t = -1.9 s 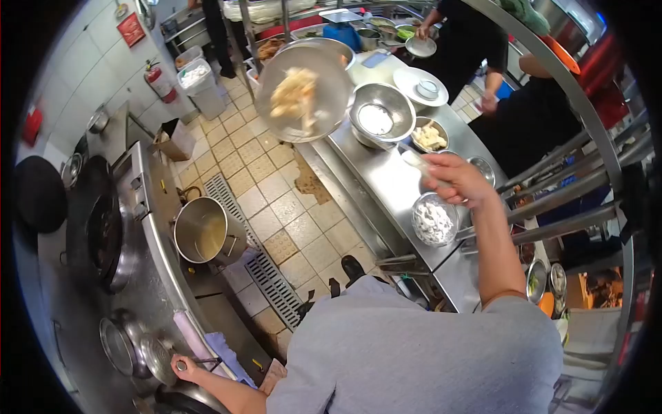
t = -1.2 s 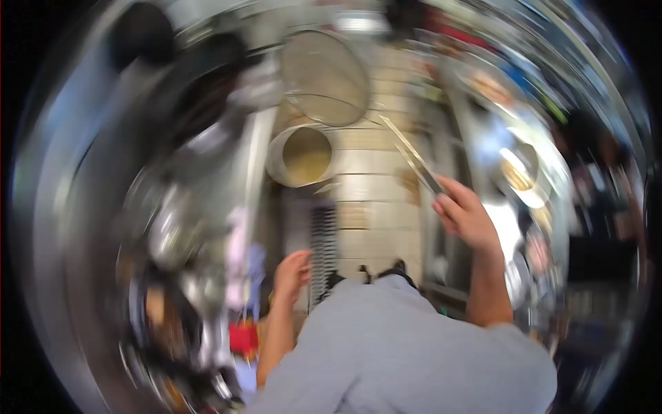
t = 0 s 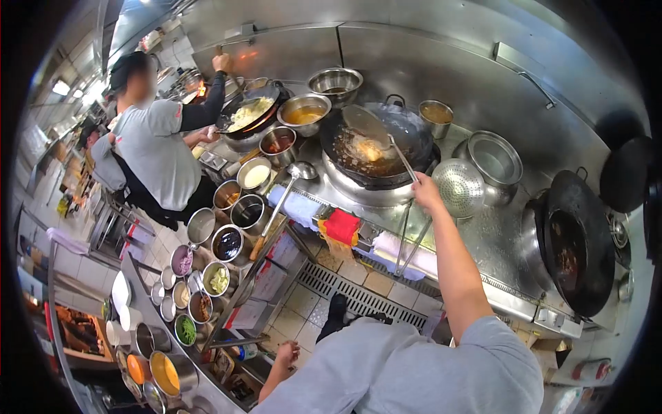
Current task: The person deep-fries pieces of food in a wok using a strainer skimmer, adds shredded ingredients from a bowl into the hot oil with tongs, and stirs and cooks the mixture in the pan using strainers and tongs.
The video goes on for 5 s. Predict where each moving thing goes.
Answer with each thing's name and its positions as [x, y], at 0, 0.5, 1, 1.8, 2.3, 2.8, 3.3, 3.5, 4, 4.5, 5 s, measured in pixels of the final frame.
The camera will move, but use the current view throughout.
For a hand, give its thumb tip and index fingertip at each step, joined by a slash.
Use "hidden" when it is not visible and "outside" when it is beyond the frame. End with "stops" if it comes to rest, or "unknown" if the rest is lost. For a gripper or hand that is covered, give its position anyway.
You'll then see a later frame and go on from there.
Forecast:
wire mesh skimmer: [366, 126] [371, 137] [368, 160] [375, 163] [377, 160] [387, 134] [362, 140] [363, 142] [437, 127] [481, 185] [457, 194]
small cluster of golden fried pieces: [368, 151] [368, 151] [368, 151] [368, 151] [368, 151] [368, 151] [327, 154] [335, 151] [426, 126] [474, 191] [451, 213]
left hand: [294, 343]/[297, 343] [297, 361]/[297, 359] [295, 355]/[297, 355] [303, 348]/[304, 348] [309, 339]/[310, 340] [297, 365]/[299, 365] [285, 358]/[287, 358] [287, 361]/[288, 361] [290, 351]/[292, 351] [320, 306]/[321, 306] [303, 332]/[304, 333]
right hand: [416, 182]/[412, 172] [427, 194]/[425, 183] [384, 236]/[391, 214] [408, 253]/[394, 258] [360, 235]/[365, 221] [438, 181]/[434, 179] [405, 189]/[402, 186] [403, 191]/[401, 187] [463, 219]/[459, 213] [484, 263]/[485, 256] [451, 270]/[459, 256]

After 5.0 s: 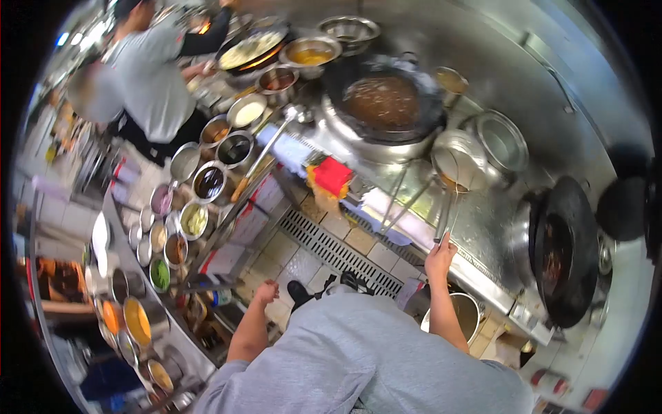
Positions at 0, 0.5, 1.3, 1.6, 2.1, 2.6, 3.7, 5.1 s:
long metal tongs: [407, 199] [380, 206] [273, 235] [295, 167] [356, 80] [380, 97] [258, 112] [333, 83]
small steel bowl of floured shreds: hidden [229, 409] [229, 348] [227, 233] [281, 124] [302, 92] [217, 200] [264, 118]
left hand: [278, 283]/[278, 284] [276, 330]/[282, 332] [243, 362]/[240, 361] [228, 257]/[228, 253] [272, 142]/[275, 138] [292, 107]/[294, 105] [220, 216]/[221, 214] [257, 132]/[258, 135]
right hand: [441, 243]/[451, 230] [381, 201]/[375, 197] [309, 233]/[296, 224] [353, 148]/[316, 126] [394, 65]/[382, 42] [416, 100]/[414, 70] [315, 109]/[309, 93] [359, 87]/[366, 72]

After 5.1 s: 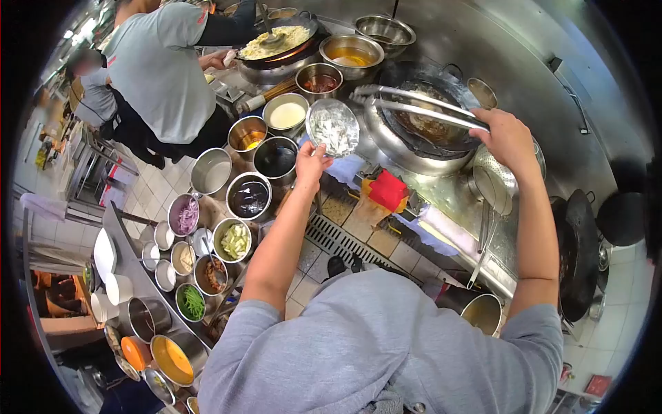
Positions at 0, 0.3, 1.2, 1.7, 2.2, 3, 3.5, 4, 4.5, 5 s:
long metal tongs: [424, 105] [429, 103] [457, 104] [467, 108] [523, 61] [519, 69] [574, 75] [501, 89] [467, 93] [571, 61]
small steel bowl of floured shreds: [333, 128] [355, 123] [348, 121] [366, 113] [396, 97] [390, 99] [398, 109] [368, 93] [394, 68] [414, 84]
left hand: [323, 144]/[323, 147] [341, 136]/[338, 140] [332, 128]/[332, 133] [349, 123]/[347, 126] [378, 103]/[376, 108] [372, 107]/[372, 111] [380, 117]/[379, 120] [351, 102]/[351, 103] [381, 74]/[381, 76] [402, 89]/[401, 90]
right hand: [477, 128]/[480, 112] [493, 127]/[494, 110] [496, 132]/[502, 121] [525, 144]/[527, 126] [583, 130]/[589, 113] [573, 135]/[579, 121] [597, 126]/[604, 115] [532, 123]/[539, 115] [525, 117]/[527, 97] [602, 117]/[606, 105]

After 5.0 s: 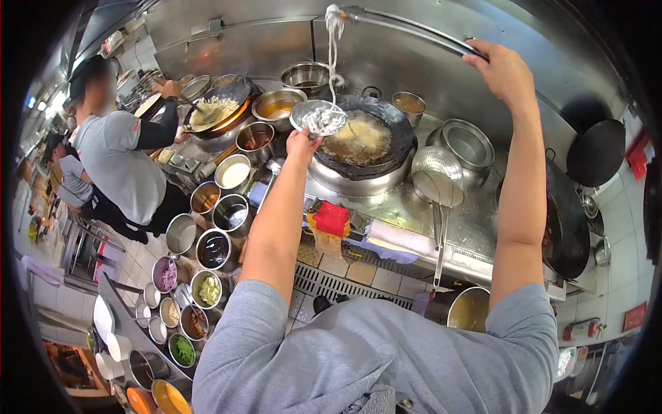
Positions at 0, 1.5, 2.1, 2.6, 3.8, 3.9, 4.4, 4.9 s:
long metal tongs: [414, 28] [408, 53] [406, 107] [328, 117] [315, 119] [320, 123] [345, 116] [376, 79]
small steel bowl of floured shreds: [318, 118] [311, 122] [279, 135] [285, 140] [274, 142] [288, 139] [308, 128] [290, 141]
left hand: [308, 127]/[309, 127] [300, 131]/[299, 133] [265, 148]/[266, 149] [279, 153]/[278, 161] [268, 159]/[267, 167] [281, 153]/[278, 161] [301, 143]/[299, 149] [284, 149]/[284, 152]
right hand: [468, 57]/[474, 44] [462, 76]/[466, 63] [430, 117]/[439, 110] [379, 112]/[384, 99] [362, 116]/[368, 101] [366, 119]/[371, 106] [389, 119]/[393, 110] [411, 87]/[418, 78]

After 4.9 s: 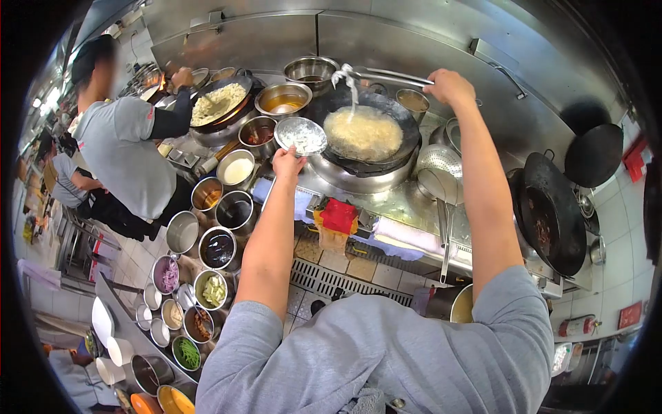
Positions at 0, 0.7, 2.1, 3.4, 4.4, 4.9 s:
long metal tongs: [393, 78] [341, 127] [418, 126] [402, 116] [418, 130] [415, 135]
small steel bowl of floured shreds: [300, 137] [307, 126] [309, 131] [339, 114] [328, 103] [238, 296]
left hand: [293, 145]/[293, 148] [294, 141]/[292, 149] [312, 142]/[312, 150] [344, 126]/[337, 134] [333, 116]/[325, 120] [254, 329]/[253, 326]
right hand: [429, 88]/[434, 79] [387, 129]/[392, 119] [451, 139]/[454, 135] [435, 123]/[440, 118] [447, 141]/[452, 137] [437, 176]/[432, 177]

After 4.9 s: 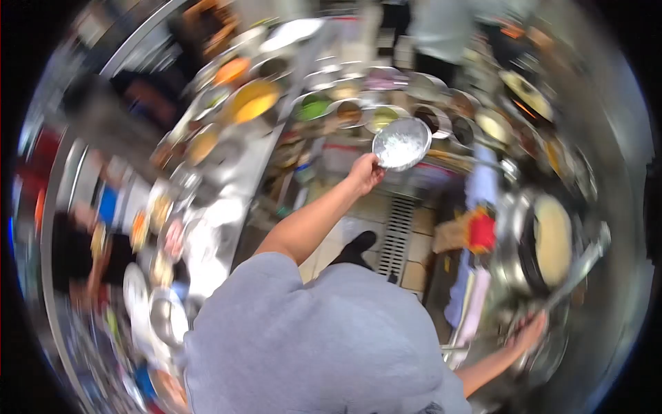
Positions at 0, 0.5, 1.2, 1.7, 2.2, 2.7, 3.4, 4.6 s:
long metal tongs: [574, 277] [536, 180] [545, 205] [552, 242] [608, 263] [613, 254] [617, 238] [601, 274]
small steel bowl of floured shreds: [401, 144] [164, 222] [180, 181] hidden hidden hidden hidden hidden
small steel bowl of floured shreds: [210, 243] [210, 243] [210, 234] [485, 170] [555, 181] [567, 165] [568, 151] [565, 186]
left hand: [376, 161]/[379, 160] [176, 238]/[175, 236] [216, 251]/[218, 249] [462, 169]/[464, 169] [546, 174]/[548, 174] [560, 159]/[561, 159] [560, 143]/[561, 143] [557, 181]/[560, 181]
right hand: [543, 312]/[540, 309] [529, 222]/[523, 219] [538, 258]/[543, 248] [570, 290]/[583, 267] [601, 310]/[609, 307] [605, 288]/[610, 293] [612, 265]/[616, 272] [592, 313]/[597, 315]

